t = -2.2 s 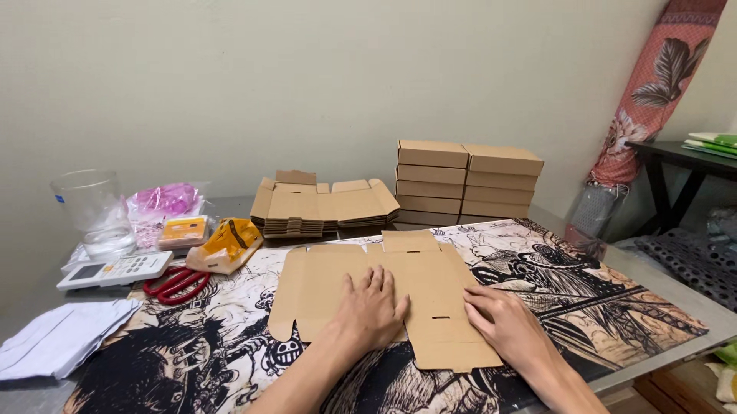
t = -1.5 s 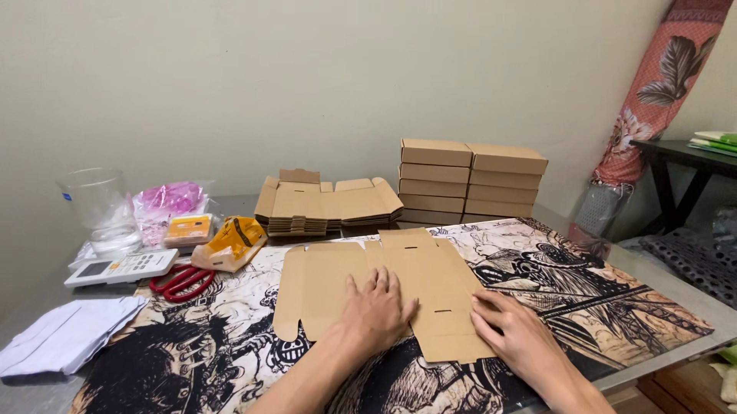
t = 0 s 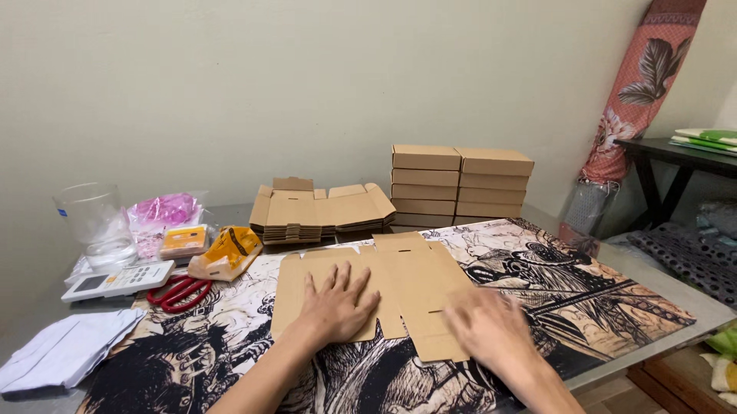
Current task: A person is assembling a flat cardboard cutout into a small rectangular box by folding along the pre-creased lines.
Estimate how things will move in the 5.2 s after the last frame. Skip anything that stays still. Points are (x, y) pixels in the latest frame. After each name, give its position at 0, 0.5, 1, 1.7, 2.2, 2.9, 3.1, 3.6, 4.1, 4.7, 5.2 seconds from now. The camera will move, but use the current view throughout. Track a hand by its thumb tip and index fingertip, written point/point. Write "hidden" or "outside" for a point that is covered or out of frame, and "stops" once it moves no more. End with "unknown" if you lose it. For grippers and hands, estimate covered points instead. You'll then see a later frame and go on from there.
brown cardboard box cutout: (394, 294) (394, 294) (394, 294) (394, 294) (394, 294) (393, 294) (395, 287) (395, 264) (390, 215) (427, 170) (384, 213)
left hand: (380, 293)/(368, 267) (377, 294)/(366, 269) (374, 290)/(364, 266) (376, 290)/(365, 266) (359, 275)/(350, 287) (282, 235)/(281, 246) (262, 237)/(278, 239) (241, 211)/(263, 211) (223, 188)/(251, 173) (249, 200)/(277, 212) (366, 263)/(358, 255)

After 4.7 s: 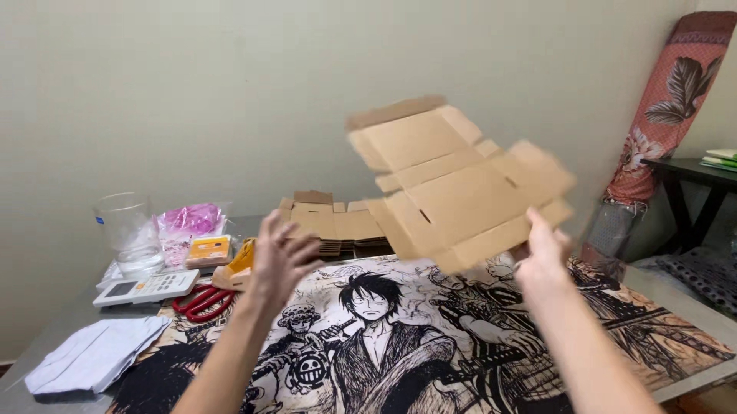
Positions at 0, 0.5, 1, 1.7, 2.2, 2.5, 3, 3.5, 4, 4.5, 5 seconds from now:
brown cardboard box cutout: (449, 184) (405, 225) (422, 214) (412, 215) (406, 208) (405, 205) (405, 204) (421, 204) (415, 204) (401, 201) (395, 205)
left hand: (278, 209)/(301, 222) (387, 274)/(379, 267) (385, 274)/(384, 275) (376, 269)/(376, 273) (369, 260)/(367, 266) (369, 260)/(368, 265) (369, 261)/(370, 264) (363, 247)/(388, 255) (386, 254)/(371, 255) (357, 252)/(353, 255) (333, 241)/(333, 233)
right hand: (528, 206)/(536, 218) (457, 269)/(460, 269) (460, 271)/(470, 273) (458, 268)/(460, 267) (499, 262)/(464, 279) (474, 256)/(461, 256) (460, 259)/(463, 253) (462, 269)/(464, 263) (456, 273)/(467, 270) (473, 258)/(471, 262) (483, 251)/(455, 242)

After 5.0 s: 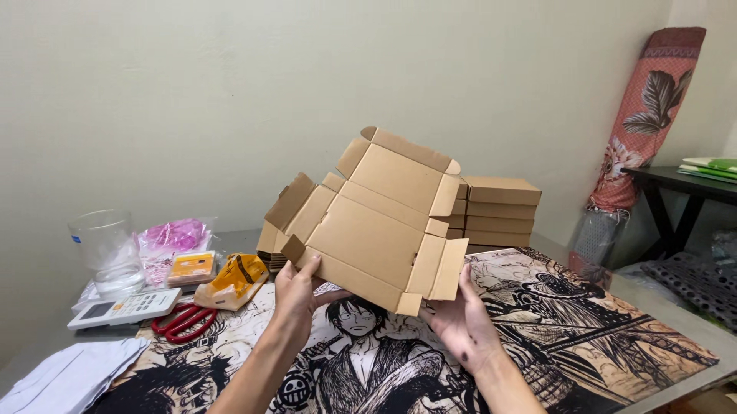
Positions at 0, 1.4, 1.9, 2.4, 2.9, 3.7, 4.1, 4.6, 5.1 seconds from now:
brown cardboard box cutout: (380, 219) (416, 235) (422, 237) (420, 230) (398, 220) (404, 228) (395, 229) (384, 231) (390, 230)
left hand: (318, 256)/(318, 247) (375, 288)/(369, 279) (385, 292)/(380, 283) (379, 285)/(377, 276) (365, 273)/(327, 272) (309, 247)/(324, 251) (333, 271)/(331, 259) (332, 282)/(326, 247) (343, 281)/(331, 244)
right hand: (468, 263)/(441, 255) (446, 283)/(468, 270) (458, 278)/(466, 265) (453, 287)/(459, 267) (462, 276)/(467, 261) (461, 281)/(470, 281) (457, 280)/(466, 278) (448, 282)/(455, 276) (452, 281)/(462, 274)

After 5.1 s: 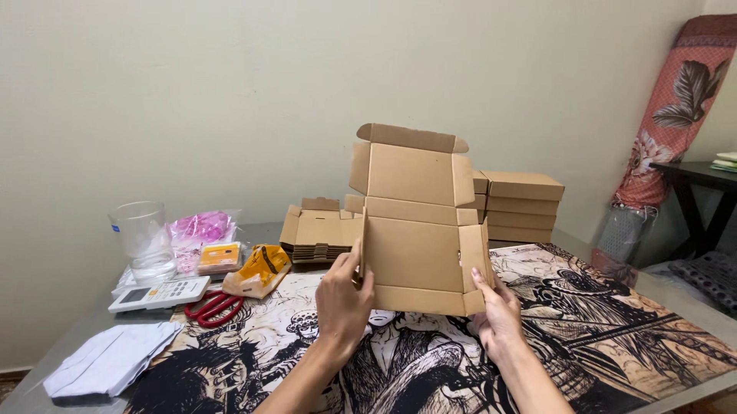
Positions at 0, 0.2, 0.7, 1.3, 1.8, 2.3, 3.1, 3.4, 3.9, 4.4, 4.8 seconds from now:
brown cardboard box cutout: (412, 223) (417, 222) (423, 228) (422, 235) (420, 232) (414, 231) (414, 235) (441, 262) (410, 294) (430, 319) (433, 324)
left hand: (368, 271)/(357, 236) (373, 263)/(350, 225) (403, 275)/(380, 243) (386, 269)/(374, 242) (372, 250)/(377, 241) (359, 244)/(355, 255) (353, 246)/(355, 266) (389, 261)/(379, 261) (342, 238)/(342, 264) (360, 273)/(368, 273) (379, 289)/(358, 296)
right hand: (474, 274)/(483, 268) (476, 273)/(483, 270) (476, 278)/(489, 256) (471, 271)/(480, 249) (501, 259)/(483, 256) (468, 276)/(471, 263) (496, 264)/(477, 260) (491, 261)/(459, 267) (463, 275)/(444, 276) (478, 287)/(460, 281) (482, 294)/(471, 296)

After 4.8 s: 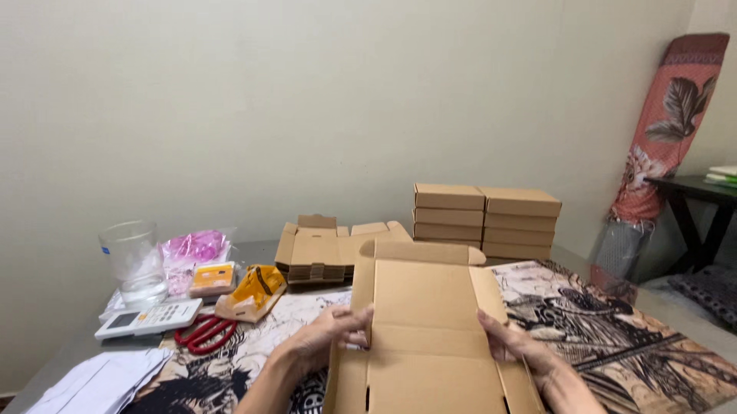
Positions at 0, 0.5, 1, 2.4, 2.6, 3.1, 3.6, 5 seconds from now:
brown cardboard box cutout: (431, 348) (425, 355) (423, 350) (428, 356) (429, 358) (426, 377) (423, 377) (427, 384)
left hand: (374, 313)/(353, 320) (386, 324)/(381, 318) (377, 313)/(369, 314) (368, 315)/(378, 305) (362, 302)/(368, 310) (374, 306)/(377, 294) (362, 316)/(366, 301) (367, 318)/(361, 289)
right hand: (481, 317)/(470, 318) (471, 315)/(465, 317) (482, 311)/(470, 300) (489, 303)/(471, 301) (487, 303)/(468, 300) (474, 318)/(466, 305) (477, 325)/(480, 308) (475, 329)/(469, 291)

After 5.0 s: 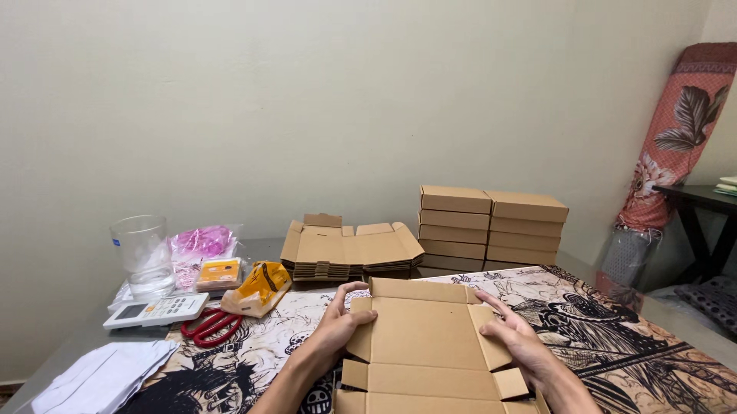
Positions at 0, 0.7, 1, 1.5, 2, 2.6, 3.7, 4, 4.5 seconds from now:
brown cardboard box cutout: (432, 382) (434, 394) (435, 397) (434, 395) (424, 358) (411, 348) (413, 349) (415, 346) (414, 338)
left hand: (374, 314)/(368, 286) (365, 298)/(370, 296) (372, 304)/(371, 292) (376, 315)/(371, 301) (355, 294)/(345, 284) (341, 287)/(340, 281) (387, 293)/(387, 279) (374, 295)/(373, 302) (367, 287)/(361, 291)
right hand: (481, 329)/(475, 291) (474, 325)/(473, 293) (473, 326)/(476, 288) (475, 332)/(478, 300) (506, 296)/(488, 290) (426, 345)/(419, 330) (437, 339)/(443, 310) (438, 338)/(444, 314) (445, 332)/(442, 324)

